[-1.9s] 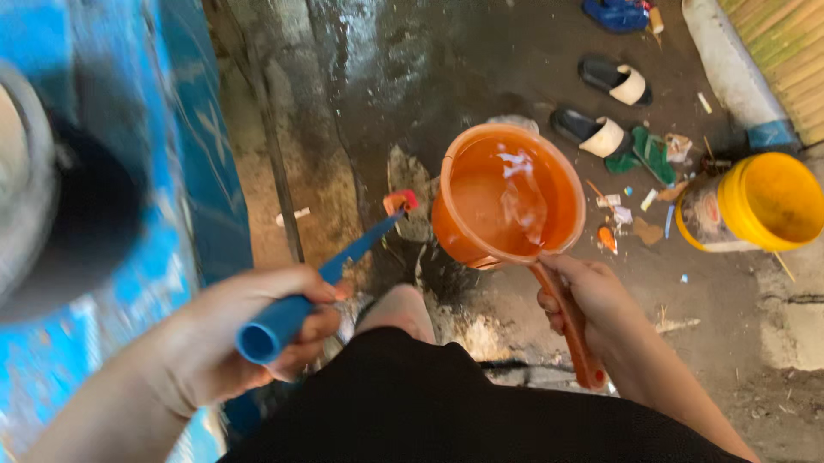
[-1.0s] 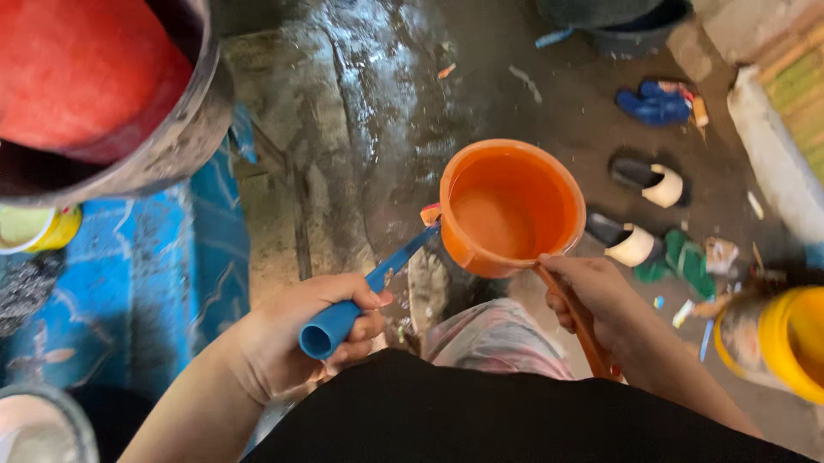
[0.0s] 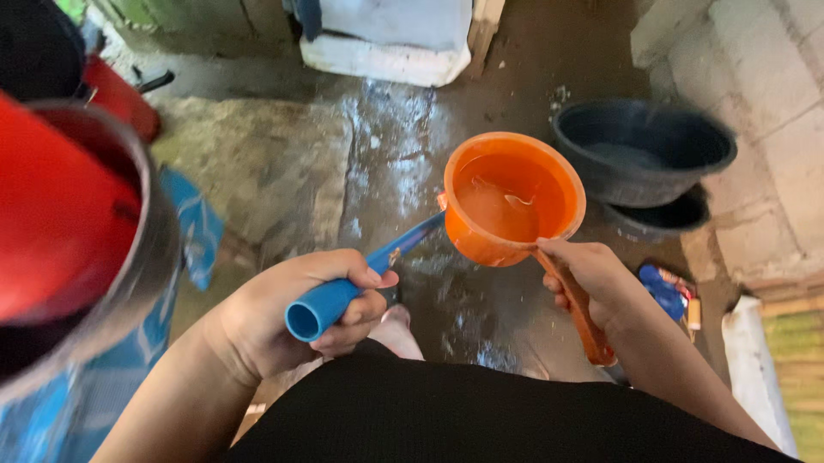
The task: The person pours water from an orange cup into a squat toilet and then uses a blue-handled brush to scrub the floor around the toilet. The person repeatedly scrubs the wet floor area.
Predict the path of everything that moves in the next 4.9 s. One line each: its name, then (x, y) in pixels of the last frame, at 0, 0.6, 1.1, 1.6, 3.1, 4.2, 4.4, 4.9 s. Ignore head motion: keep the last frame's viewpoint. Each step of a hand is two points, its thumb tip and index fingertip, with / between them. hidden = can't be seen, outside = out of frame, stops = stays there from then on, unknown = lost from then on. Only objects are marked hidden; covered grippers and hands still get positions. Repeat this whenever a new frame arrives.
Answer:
orange plastic dipper cup: (512, 199) (456, 5) outside outside outside outside outside outside
blue-handled scrub brush with orange head: (384, 258) outside outside outside outside outside outside outside
left hand: (363, 270)/(383, 283) outside outside outside outside outside outside outside
right hand: (545, 239)/(541, 264) (485, 33)/(488, 54) outside outside outside outside outside outside

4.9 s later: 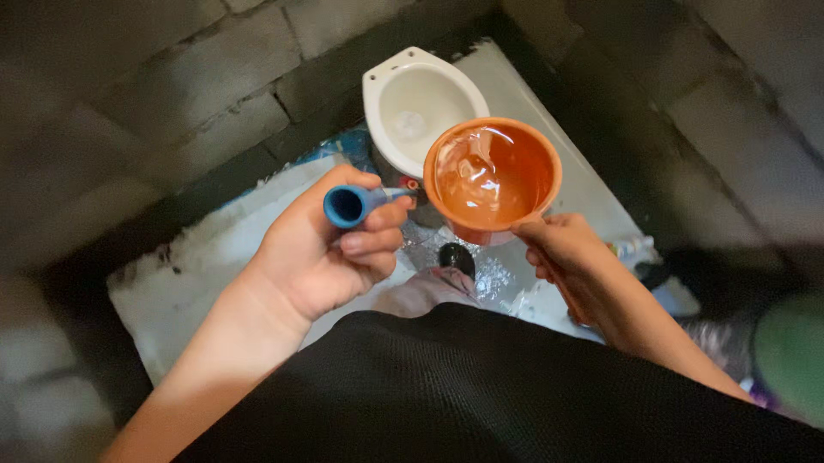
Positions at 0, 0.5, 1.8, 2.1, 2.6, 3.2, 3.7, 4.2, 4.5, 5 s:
orange plastic dipper cup: (492, 179) (521, 115) (434, 41) (414, 16) outside outside outside outside outside (571, 35)
blue-handled scrub brush with orange head: (377, 198) (438, 138) (347, 60) (309, 25) outside outside outside outside outside (515, 24)
left hand: (366, 176)/(395, 203) (430, 125)/(454, 136) (341, 44)/(363, 61) (300, 7)/(329, 29) outside outside outside outside outside (519, 9)/(519, 27)
right hand: (516, 225)/(525, 244) (552, 147)/(566, 157) (469, 56)/(481, 67) (449, 34)/(459, 46) (438, 3)/(446, 13) outside outside outside (580, 21)/(580, 28) (603, 62)/(605, 66)

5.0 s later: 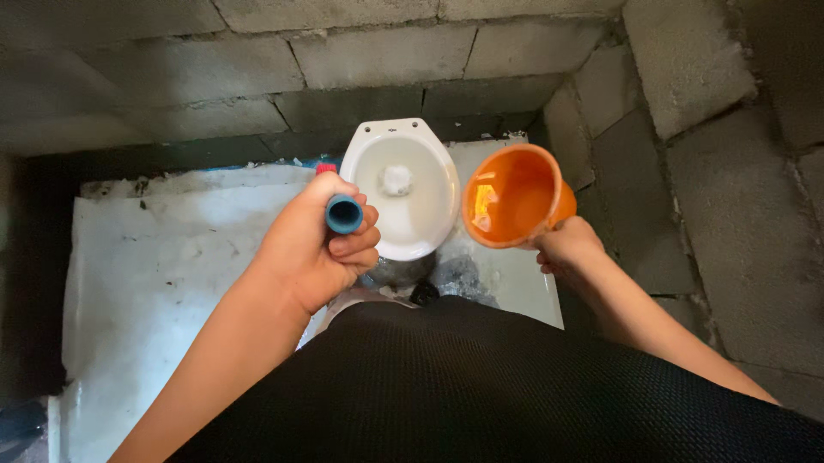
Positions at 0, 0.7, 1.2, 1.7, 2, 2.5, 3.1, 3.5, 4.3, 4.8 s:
orange plastic dipper cup: (518, 197) (445, 188) (378, 160) (361, 108) (372, 83) (410, 45) (476, 81) (490, 149) (439, 175) (384, 147)
blue-handled scrub brush with orange head: (340, 206) (300, 234) (249, 215) (213, 171) (209, 120) (235, 76) (277, 101) (301, 135) (287, 229) (250, 216)
left hand: (352, 193)/(342, 211) (310, 219)/(308, 236) (254, 202)/(260, 217) (221, 155)/(226, 171) (215, 106)/(222, 122) (243, 64)/(249, 81) (288, 92)/(290, 104) (314, 127)/(310, 138) (294, 215)/(299, 229) (254, 204)/(260, 216)
right hand: (534, 239)/(538, 243) (469, 227)/(484, 235) (407, 199)/(421, 207) (383, 143)/(400, 158) (389, 121)/(404, 133) (414, 85)/(426, 94) (484, 124)/(492, 140) (499, 180)/(518, 197) (460, 220)/(478, 221) (406, 187)/(428, 192)

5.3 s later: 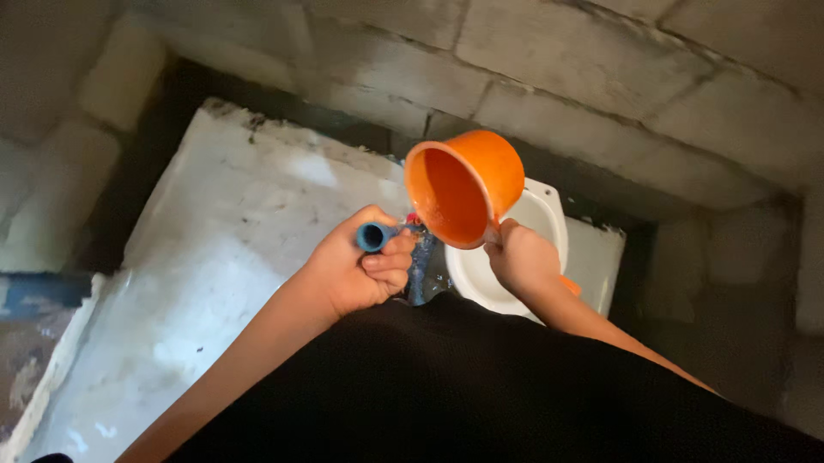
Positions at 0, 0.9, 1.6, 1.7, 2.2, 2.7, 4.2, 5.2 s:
orange plastic dipper cup: (463, 188) (296, 138) (405, 228) (423, 247) (399, 302) (362, 319) outside outside
blue-handled scrub brush with orange head: (388, 231) (275, 296) outside outside outside (327, 452) outside outside
left hand: (391, 221)/(397, 235) (275, 280)/(277, 293) outside outside outside (345, 435)/(353, 442) outside outside
right hand: (489, 242)/(502, 244) (395, 193)/(378, 171) (482, 267)/(468, 248) (488, 281)/(477, 260) (454, 317)/(450, 295) (416, 347)/(412, 330) outside outside

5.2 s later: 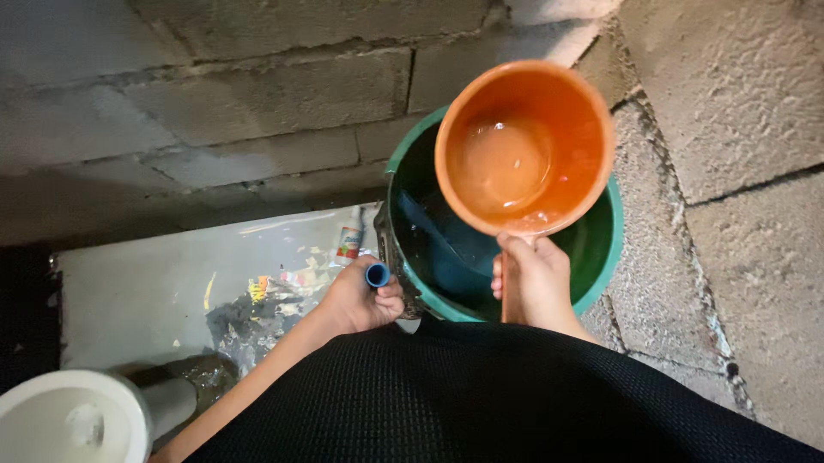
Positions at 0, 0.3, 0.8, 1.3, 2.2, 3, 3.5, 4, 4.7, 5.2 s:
orange plastic dipper cup: (524, 150) (493, 212) (473, 145) stops
blue-handled scrub brush with orange head: (377, 274) (385, 268) (322, 273) (280, 377) outside outside outside outside outside outside
left hand: (382, 263)/(375, 274) (391, 257)/(385, 268) (334, 257)/(339, 268) (289, 354)/(302, 360) outside outside outside outside outside outside
right hand: (506, 236)/(505, 243) (492, 252)/(484, 255) (407, 248)/(395, 243) (280, 378)/(300, 382) outside outside outside outside outside outside

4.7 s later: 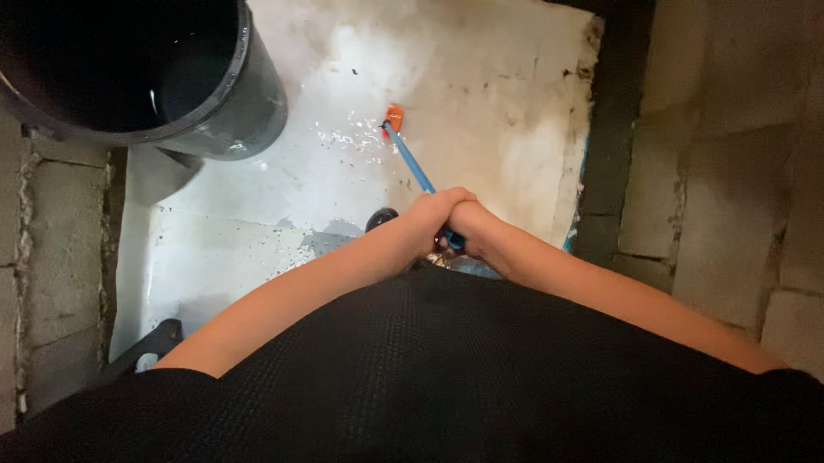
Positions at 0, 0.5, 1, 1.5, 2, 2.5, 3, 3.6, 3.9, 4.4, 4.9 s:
blue-handled scrub brush with orange head: (422, 181) (396, 230) (354, 310) (300, 283) (232, 252) (199, 252) (315, 249) (295, 302) (284, 296) (326, 258) (375, 267)
left hand: (470, 191)/(461, 216) (464, 228)/(454, 254) (411, 299)/(419, 307) (353, 276)/(362, 289) (269, 243)/(285, 257) (246, 240)/(257, 254) (367, 254)/(360, 274) (362, 298)/(341, 303) (348, 278)/(349, 291) (400, 265)/(387, 290) (436, 268)/(429, 288)
right hand: (431, 203)/(432, 222) (426, 244)/(425, 261) (390, 313)/(395, 324) (341, 304)/(348, 312) (274, 278)/(279, 288) (228, 274)/(227, 281) (344, 268)/(346, 288) (346, 314)/(346, 327) (303, 303)/(326, 325) (371, 283)/(375, 297) (398, 280)/(412, 305)

